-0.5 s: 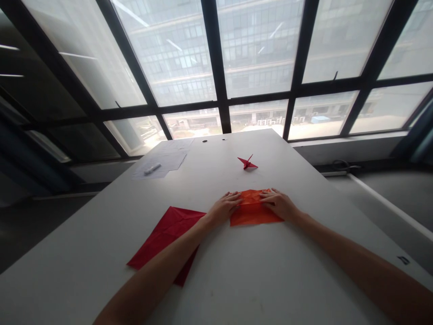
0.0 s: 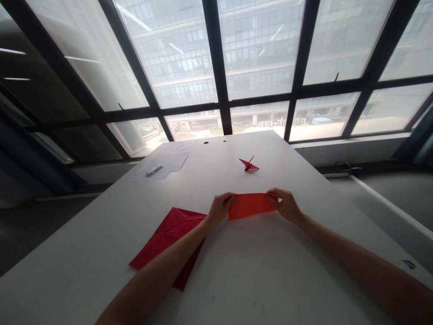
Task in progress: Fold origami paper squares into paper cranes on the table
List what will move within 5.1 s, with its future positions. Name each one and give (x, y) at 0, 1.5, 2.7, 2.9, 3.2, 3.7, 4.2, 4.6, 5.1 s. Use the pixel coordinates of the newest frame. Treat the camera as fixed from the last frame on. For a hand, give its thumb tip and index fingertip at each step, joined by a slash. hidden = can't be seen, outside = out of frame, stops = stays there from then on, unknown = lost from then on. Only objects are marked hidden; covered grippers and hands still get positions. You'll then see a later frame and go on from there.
red origami paper stack: (173, 244) (173, 244) (149, 269) (156, 265) stops
left hand: (236, 197)/(239, 198) (255, 224)/(252, 199) (219, 190)/(222, 184) (249, 211)/(250, 196) (254, 218)/(254, 202) (253, 217)/(254, 205) (250, 211)/(250, 213) (236, 190)/(238, 199) (234, 193)/(234, 193)
right hand: (267, 196)/(265, 195) (262, 209)/(261, 193) (259, 208)/(258, 191) (259, 208)/(257, 199) (260, 204)/(256, 199) (259, 211)/(255, 200) (257, 212)/(256, 194) (265, 194)/(271, 179) (271, 192)/(272, 181)

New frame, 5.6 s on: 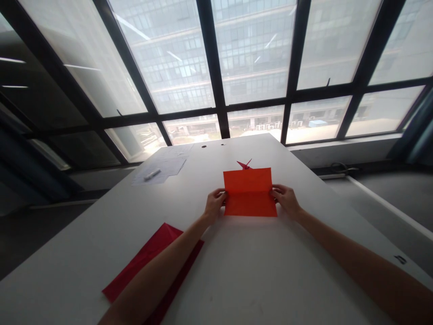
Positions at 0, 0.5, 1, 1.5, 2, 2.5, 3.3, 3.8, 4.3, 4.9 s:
orange origami paper square: (249, 192) (251, 208) (253, 220) (251, 215) (254, 209) (253, 209) (250, 210) (251, 202) (250, 206) (255, 204)
left hand: (229, 193)/(230, 192) (228, 191)/(231, 196) (248, 220)/(257, 208) (244, 218)/(242, 197) (248, 221)/(251, 202) (246, 215)/(250, 203) (239, 201)/(242, 199) (233, 200)/(238, 188) (231, 201)/(237, 199) (235, 209)/(247, 200)
right hand: (270, 190)/(268, 187) (274, 194)/(268, 198) (263, 204)/(254, 201) (259, 210)/(259, 194) (264, 205)/(257, 195) (263, 209)/(256, 203) (271, 204)/(258, 198) (271, 197)/(260, 189) (268, 194)/(264, 184) (275, 194)/(267, 190)

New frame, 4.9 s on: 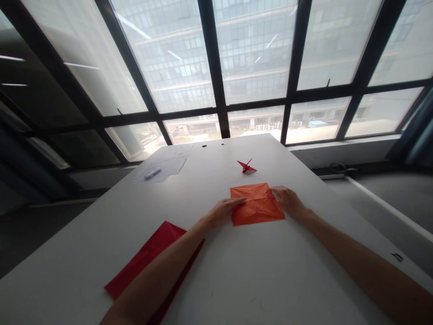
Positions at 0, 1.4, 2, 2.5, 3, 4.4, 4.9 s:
orange origami paper square: (255, 203) (251, 207) (253, 208) (253, 208) (253, 207) (254, 211) (252, 217)
left hand: (235, 207)/(247, 199) (236, 201)/(242, 199) (240, 208)/(243, 196) (240, 207)/(242, 196) (239, 207)/(241, 199) (237, 203)/(239, 194) (237, 203)/(237, 198)
right hand: (275, 193)/(267, 189) (264, 204)/(258, 200) (264, 205)/(259, 195) (266, 204)/(261, 196) (267, 201)/(262, 199) (265, 200)/(261, 196) (263, 205)/(262, 198)

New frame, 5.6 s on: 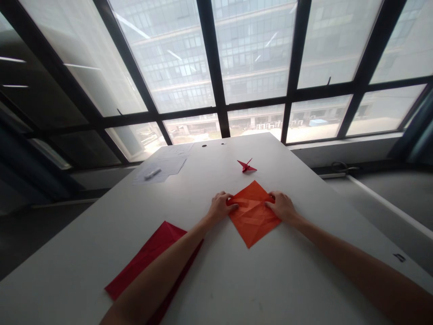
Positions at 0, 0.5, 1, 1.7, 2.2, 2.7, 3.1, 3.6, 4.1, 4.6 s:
orange origami paper square: (252, 212) (248, 211) (249, 214) (253, 210) (249, 211) (257, 201) (253, 209) (252, 207) (251, 202) (251, 207)
left hand: (238, 205)/(235, 198) (227, 200)/(232, 196) (245, 215)/(251, 200) (246, 221)/(251, 204) (236, 198)/(239, 188) (245, 207)/(249, 207) (239, 205)/(244, 205) (236, 203)/(235, 195) (228, 199)/(230, 186) (226, 199)/(231, 196)
right hand: (266, 201)/(267, 197) (266, 199)/(258, 198) (263, 213)/(251, 208) (262, 219)/(253, 204) (261, 205)/(263, 214) (277, 191)/(276, 187) (268, 198)/(267, 197) (269, 199)/(271, 192) (269, 193)/(267, 193) (271, 193)/(266, 192)

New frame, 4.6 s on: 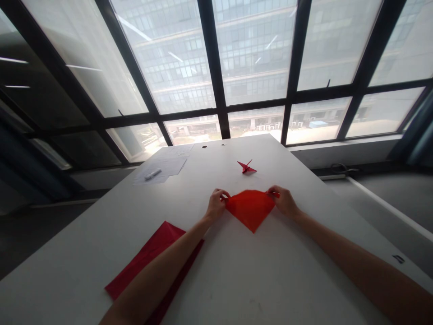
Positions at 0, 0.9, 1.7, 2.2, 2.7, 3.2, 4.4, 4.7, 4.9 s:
orange origami paper square: (251, 208) (255, 216) (259, 219) (255, 213) (257, 214) (258, 214) (253, 202) (250, 203) (251, 205)
left hand: (226, 200)/(231, 197) (246, 219)/(252, 201) (252, 231)/(261, 212) (249, 215)/(250, 199) (252, 225)/(255, 205) (253, 225)/(256, 205) (234, 197)/(236, 190) (230, 201)/(226, 184) (239, 206)/(244, 194)
right hand: (270, 194)/(266, 193) (265, 203)/(256, 198) (263, 208)/(255, 198) (258, 212)/(253, 199) (261, 207)/(258, 195) (262, 206)/(257, 194) (268, 193)/(268, 179) (262, 205)/(260, 200) (263, 205)/(258, 198)

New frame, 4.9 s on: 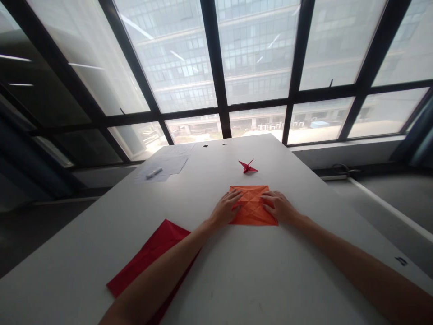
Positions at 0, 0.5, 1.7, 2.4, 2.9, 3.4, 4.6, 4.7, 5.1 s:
left hand: (240, 206)/(245, 194) (240, 205)/(244, 201) (242, 205)/(239, 205) (247, 217)/(243, 209) (248, 219)/(244, 207) (243, 209)/(241, 198) (241, 206)/(246, 203) stops
right hand: (264, 205)/(259, 198) (265, 203)/(260, 200) (265, 207)/(265, 208) (258, 210)/(259, 208) (258, 212)/(260, 214) (260, 205)/(262, 210) (265, 202)/(261, 197) (266, 202)/(262, 197) (269, 199)/(266, 198)

